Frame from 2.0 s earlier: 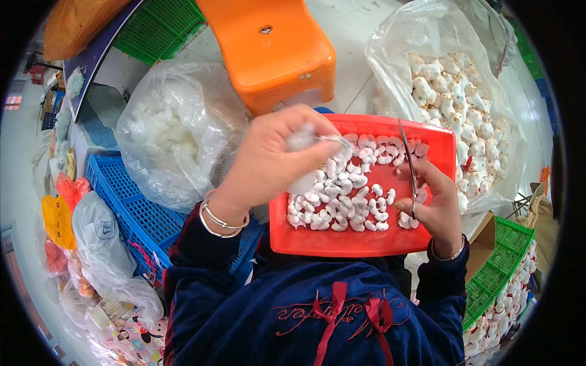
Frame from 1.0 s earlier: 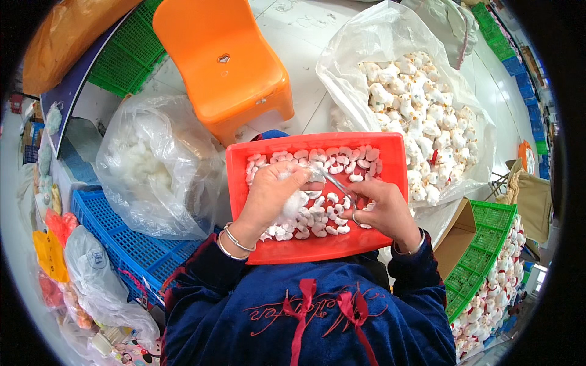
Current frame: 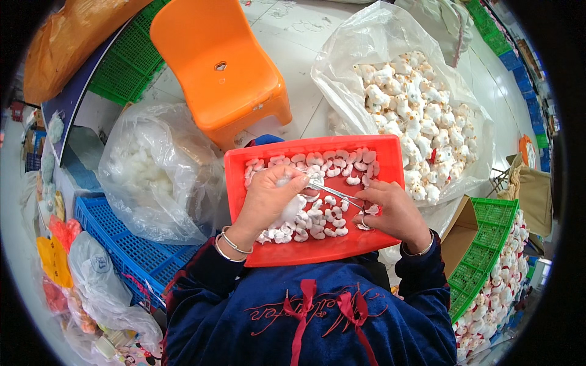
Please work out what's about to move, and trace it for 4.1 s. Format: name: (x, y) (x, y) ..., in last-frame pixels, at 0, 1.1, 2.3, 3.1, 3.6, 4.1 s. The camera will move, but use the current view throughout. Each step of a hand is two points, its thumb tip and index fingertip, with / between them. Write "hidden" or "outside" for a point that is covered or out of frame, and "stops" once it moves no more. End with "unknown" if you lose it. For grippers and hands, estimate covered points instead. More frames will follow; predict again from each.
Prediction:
metal forceps: (337, 194) (340, 198) (340, 214) (349, 216) (350, 211) (353, 208)
wad of white stuffing: (291, 206) (287, 209) (277, 223) (294, 217) (283, 201) (279, 211)
small white fabric toy part: (307, 179) (313, 183) (314, 206) (323, 203) (314, 195) (313, 192)
left hand: (305, 179)/(309, 182) (307, 183)/(311, 185) (307, 210)/(310, 208) (322, 205)/(322, 205) (310, 197)/(313, 182) (308, 187)/(302, 198)
right hand: (361, 220)/(357, 198) (355, 222)/(351, 203) (355, 249)/(343, 214) (357, 246)/(356, 229) (368, 243)/(371, 228) (376, 239)/(383, 223)

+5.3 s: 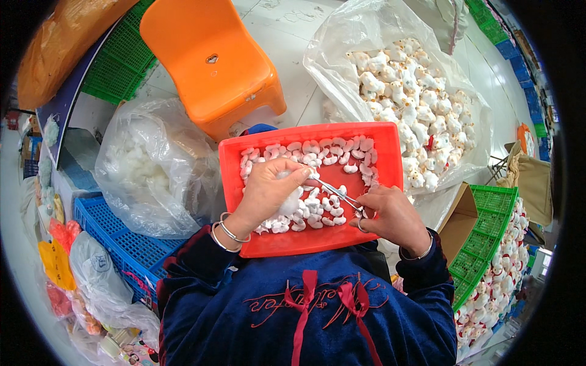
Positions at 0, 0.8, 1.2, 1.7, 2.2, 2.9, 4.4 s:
metal forceps: (340, 195) (343, 205) (345, 210) (345, 208) (342, 213) (340, 205) (321, 215)
wad of white stuffing: (289, 201) (279, 214) (277, 219) (292, 218) (282, 221) (301, 197) (270, 207)
small white fabric toy part: (311, 173) (314, 190) (314, 200) (321, 196) (313, 205) (316, 188) (290, 198)
left hand: (306, 174)/(309, 175) (308, 188)/(313, 190) (307, 200)/(307, 200) (319, 199)/(319, 199) (311, 212)/(309, 206) (318, 194)/(315, 185) (285, 196)/(289, 192)
right hand: (360, 222)/(360, 208) (354, 242)/(352, 214) (353, 242)/(350, 213) (352, 237)/(360, 219) (354, 239)/(369, 224) (344, 234)/(364, 224) (333, 243)/(345, 234)

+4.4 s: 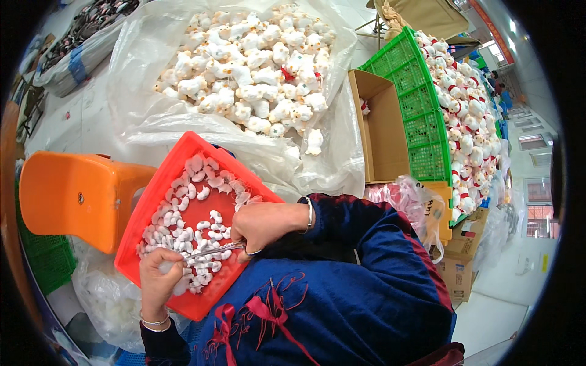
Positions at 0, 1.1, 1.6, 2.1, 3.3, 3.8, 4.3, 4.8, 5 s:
metal forceps: (212, 252) (228, 230) (219, 230) (231, 231) (200, 224) (204, 226) (196, 217) (209, 247) (198, 245)
wad of white stuffing: (177, 279) (187, 275) (184, 268) (167, 274) (173, 234) (179, 235) (175, 237) (177, 273) (170, 266)
small white fabric toy part: (184, 259) (185, 245) (179, 242) (146, 242) (161, 243) (167, 242) (157, 242) (146, 241) (139, 240)
left hand: (180, 262)/(179, 257) (184, 253)/(183, 247) (181, 247)/(181, 240) (140, 246)/(143, 244) (163, 246)/(164, 239) (170, 247)/(171, 239) (159, 247)/(161, 241) (138, 244)/(146, 248) (133, 245)/(139, 243)
right hand: (243, 262)/(250, 244) (253, 249)/(267, 228) (246, 251)/(259, 228) (238, 249)/(224, 227) (229, 229)/(211, 218) (232, 234)/(212, 218) (231, 220)/(214, 207) (234, 255)/(216, 240) (232, 255)/(199, 231)

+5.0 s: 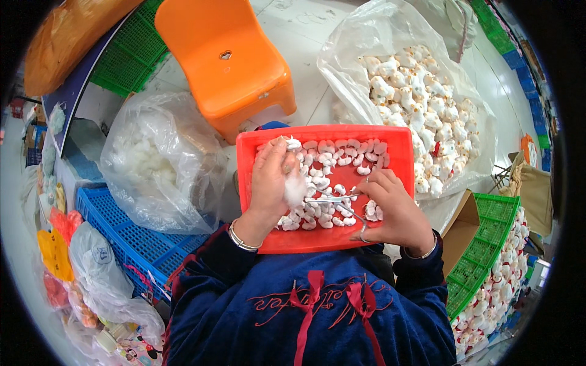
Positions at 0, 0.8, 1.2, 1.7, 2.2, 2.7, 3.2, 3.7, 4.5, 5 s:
metal forceps: (338, 200) (350, 182) (348, 187) (344, 187) (344, 188) (348, 186) (351, 187) (350, 190) (353, 192) (356, 183)
wad of white stuffing: (294, 190) (322, 165) (325, 169) (324, 172) (322, 178) (323, 174) (326, 178) (323, 191) (327, 193) (322, 176)
small white fabric toy part: (292, 145) (309, 160) (314, 166) (315, 168) (312, 172) (315, 167) (316, 169) (316, 177) (323, 180) (313, 168)
left hand: (280, 141)/(290, 146) (309, 165)/(313, 160) (315, 174)/(319, 171) (317, 174)/(319, 174) (317, 177)/(320, 173) (315, 172)/(319, 172) (314, 176)/(318, 176) (319, 183)/(318, 181) (321, 185)/(324, 183) (309, 172)/(314, 170)
right hand: (355, 232)/(356, 194) (366, 209)/(364, 189) (363, 216)/(361, 197) (359, 211)/(358, 189) (362, 223)/(362, 185) (373, 212)/(369, 192) (376, 213)/(371, 193) (378, 212)/(371, 186) (377, 213)/(373, 192) (381, 205)/(376, 180)

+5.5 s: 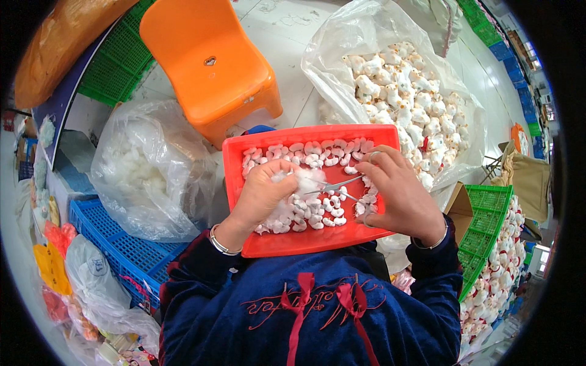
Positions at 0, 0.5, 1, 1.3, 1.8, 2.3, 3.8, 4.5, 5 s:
metal forceps: (336, 188) (333, 189) (340, 181) (335, 184) (327, 187) (332, 185) (329, 184) (326, 187) (320, 192)
wad of white stuffing: (305, 182) (306, 184) (289, 197) (287, 197) (284, 188) (284, 189) (279, 212) (276, 203) (273, 209)
right hand: (368, 211)/(360, 167) (359, 208)/(354, 189) (366, 202)/(363, 183) (364, 205)/(358, 175) (358, 212)/(354, 181) (359, 206)/(355, 188) (362, 201)/(355, 176) (355, 214)/(350, 175) (347, 213)/(338, 189)

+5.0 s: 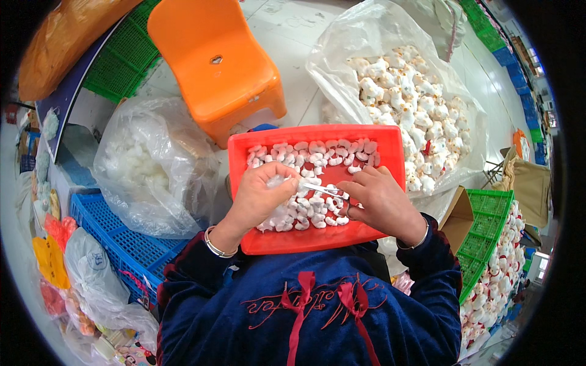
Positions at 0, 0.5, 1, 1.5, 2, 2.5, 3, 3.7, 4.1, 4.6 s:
metal forceps: (324, 190) (325, 189) (323, 189) (315, 185) (321, 198) (306, 197) (329, 172) (308, 182) (321, 181) (320, 178)
wad of white stuffing: (277, 206) (277, 210) (277, 211) (274, 206) (276, 188) (271, 178) (266, 170) (283, 190) (268, 194) (270, 202)
small white fabric toy part: (299, 182) (294, 177) (296, 180) (286, 173) (299, 178) (290, 158) (286, 156) (287, 150) (294, 168) (293, 169)
left hand: (294, 182)/(297, 180) (287, 178)/(291, 173) (293, 183)/(293, 181) (286, 179)/(291, 170) (293, 184)/(299, 175) (291, 169)/(290, 156) (282, 165)/(285, 156) (289, 163)/(292, 153) (288, 166)/(295, 161) (283, 164)/(290, 162)
right hand: (350, 213)/(342, 188) (350, 214)/(344, 189) (355, 213)/(348, 185) (346, 218)/(340, 191) (342, 230)/(346, 217) (302, 228)/(306, 217) (335, 214)/(341, 190) (310, 219)/(321, 205) (341, 205)/(340, 185) (343, 206)/(343, 170)

